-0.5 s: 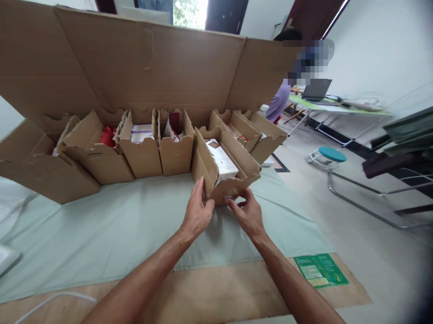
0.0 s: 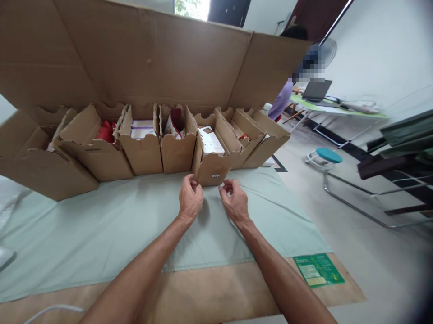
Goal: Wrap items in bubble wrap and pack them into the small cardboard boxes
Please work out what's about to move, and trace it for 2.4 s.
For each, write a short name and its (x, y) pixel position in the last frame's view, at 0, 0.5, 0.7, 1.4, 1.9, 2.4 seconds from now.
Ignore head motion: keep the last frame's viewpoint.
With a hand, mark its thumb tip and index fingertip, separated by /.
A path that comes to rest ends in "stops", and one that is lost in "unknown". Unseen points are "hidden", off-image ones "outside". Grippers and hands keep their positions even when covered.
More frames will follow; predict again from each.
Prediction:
small cardboard box with white carton: (213, 151) (212, 144) (207, 140) stops
small cardboard box with maroon-and-white pouches: (177, 140) (177, 140) (177, 140) (177, 140) (168, 155) (225, 224)
left hand: (199, 185)/(195, 175) (203, 190)/(199, 171) (203, 191)/(199, 172) (171, 208)/(174, 195) (156, 196)/(150, 182) (158, 194)/(163, 190)
right hand: (219, 188)/(220, 184) (208, 186)/(210, 170) (208, 188)/(210, 172) (190, 167)/(187, 151) (185, 166)/(180, 166) (286, 261)/(300, 228)

